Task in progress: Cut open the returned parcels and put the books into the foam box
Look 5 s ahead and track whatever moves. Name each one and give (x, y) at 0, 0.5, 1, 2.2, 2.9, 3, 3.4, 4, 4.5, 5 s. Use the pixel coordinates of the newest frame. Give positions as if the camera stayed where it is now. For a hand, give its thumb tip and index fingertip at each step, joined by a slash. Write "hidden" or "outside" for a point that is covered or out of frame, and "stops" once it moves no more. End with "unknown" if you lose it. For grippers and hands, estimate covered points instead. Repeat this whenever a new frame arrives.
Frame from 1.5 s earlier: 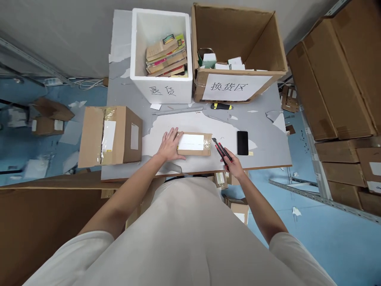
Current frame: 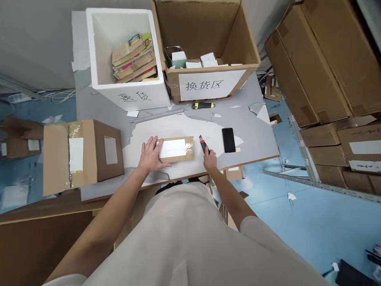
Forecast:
small cardboard parcel with white label: (176, 149) (178, 148) (179, 145) (182, 144) (181, 145) (180, 145) (179, 146) (174, 148) stops
red and black utility knife: (204, 146) (205, 150) (205, 150) (205, 150) (205, 150) (205, 150) (205, 150) (204, 148) (205, 147) (199, 157)
left hand: (172, 164)/(163, 139) (173, 164)/(164, 139) (174, 162)/(164, 137) (175, 162)/(165, 137) (175, 162)/(164, 137) (175, 162)/(164, 137) (175, 163)/(163, 138) (166, 162)/(156, 139) (161, 166)/(155, 139) (152, 143)/(153, 139)
right hand: (205, 156)/(206, 147) (223, 143)/(236, 138) (223, 142)/(234, 138) (233, 148)/(231, 142) (225, 149)/(225, 144) (225, 149)/(225, 144) (233, 149)/(232, 145) (203, 158)/(205, 149) (202, 155)/(205, 149) (194, 163)/(196, 159)

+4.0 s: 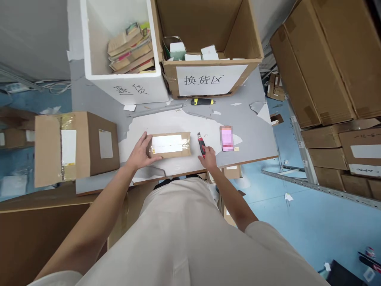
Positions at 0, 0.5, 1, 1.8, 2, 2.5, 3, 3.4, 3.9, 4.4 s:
small cardboard parcel with white label: (170, 145) (167, 146) (169, 144) (168, 147) (169, 146) (170, 146) (163, 151) (163, 149) (166, 150) (167, 150)
red and black utility knife: (202, 145) (203, 145) (195, 154) (190, 130) (195, 146) (193, 161) (199, 137) (199, 155) (199, 156) (200, 160)
left hand: (162, 159)/(152, 135) (156, 162)/(151, 134) (147, 138)/(150, 135) (160, 168)/(158, 166) (161, 161)/(157, 154) (160, 129)/(160, 123) (148, 159)/(138, 151) (165, 164)/(159, 139) stops
right hand: (200, 156)/(203, 147) (199, 152)/(202, 147) (190, 161)/(192, 156) (187, 137)/(186, 133) (191, 152)/(190, 149) (190, 165)/(190, 159) (196, 142)/(196, 136) (198, 164)/(200, 149) (198, 163)/(197, 149) (200, 169)/(197, 155)

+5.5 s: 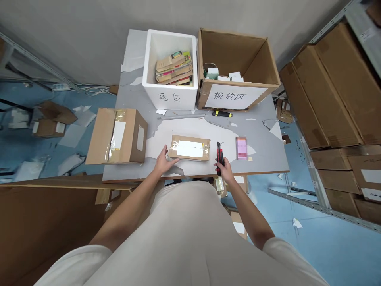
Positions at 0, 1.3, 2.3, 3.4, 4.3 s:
red and black utility knife: (220, 158) (212, 156) (193, 142) (203, 143) (220, 147)
left hand: (179, 160)/(170, 145) (176, 162)/(174, 160) (186, 155)/(190, 151) (185, 155)/(190, 151) (185, 154)/(184, 148)
right hand: (216, 163)/(218, 159) (211, 159)/(212, 155) (200, 147)/(192, 139) (207, 145)/(195, 144) (223, 156)/(223, 147)

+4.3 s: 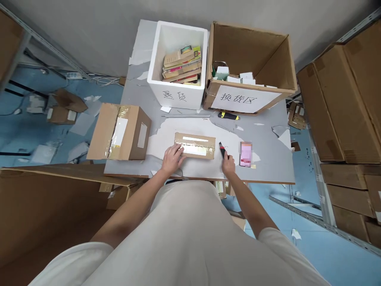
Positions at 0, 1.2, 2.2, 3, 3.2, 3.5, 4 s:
red and black utility knife: (223, 151) hidden hidden (223, 162) stops
left hand: (185, 157)/(185, 150) (182, 158)/(184, 136) (192, 154)/(191, 153) (183, 160)/(174, 138) stops
right hand: (225, 161)/(226, 152) (204, 150)/(202, 140) (204, 152)/(203, 151) (213, 149)/(212, 144) (195, 148)/(193, 147) (197, 147)/(195, 144) (199, 148)/(197, 149)

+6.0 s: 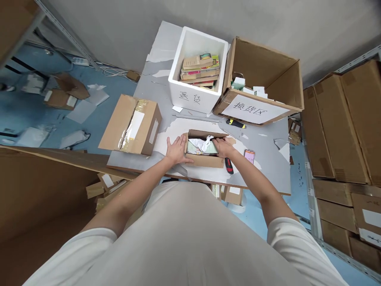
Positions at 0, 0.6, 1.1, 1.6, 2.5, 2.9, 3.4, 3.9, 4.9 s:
small cardboard parcel with white label: (205, 149) (207, 147) (205, 148) (206, 149) (211, 130) stops
green and white product box: (202, 146) (206, 148) (200, 142) (204, 141) (214, 163) (202, 162) (201, 160) (201, 161) (205, 159)
left hand: (193, 159)/(186, 136) (193, 160)/(186, 137) (194, 158)/(186, 136) (194, 159)/(192, 143) (197, 138)/(197, 131) (197, 172)/(196, 148) (199, 170)/(200, 151) (199, 171)/(200, 152) (201, 157)/(200, 145)
right hand: (218, 154)/(214, 142) (193, 152)/(188, 143) (205, 150)/(197, 137) (205, 148)/(205, 137) (216, 171)/(217, 158) (201, 172)/(200, 157) (207, 167)/(203, 155) (206, 168)/(201, 156) (207, 165)/(202, 156)

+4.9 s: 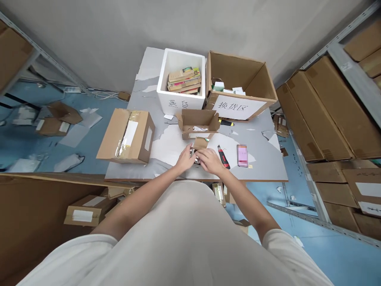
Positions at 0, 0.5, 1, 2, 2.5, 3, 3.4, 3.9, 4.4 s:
green and white product box: (198, 153) (198, 155) (196, 157) (194, 143) stops
light green bottle: hidden (198, 157) (197, 158) (211, 145) (212, 146) (208, 145) (210, 144) (206, 140) (207, 140)
left hand: (195, 154)/(193, 143) (198, 164)/(198, 152) (197, 167)/(197, 154) (205, 169)/(194, 143) (197, 170)/(208, 160) (203, 174)/(194, 154) (190, 161)/(200, 156) (201, 169)/(193, 151) (185, 151)/(201, 154)
right hand: (201, 159)/(196, 152) (204, 166)/(205, 163) (194, 160)/(201, 154) (228, 130)/(231, 123) (232, 125)/(225, 118) (227, 125)/(221, 118) (229, 136)/(218, 116) (217, 127)/(215, 114) (228, 120)/(216, 113)

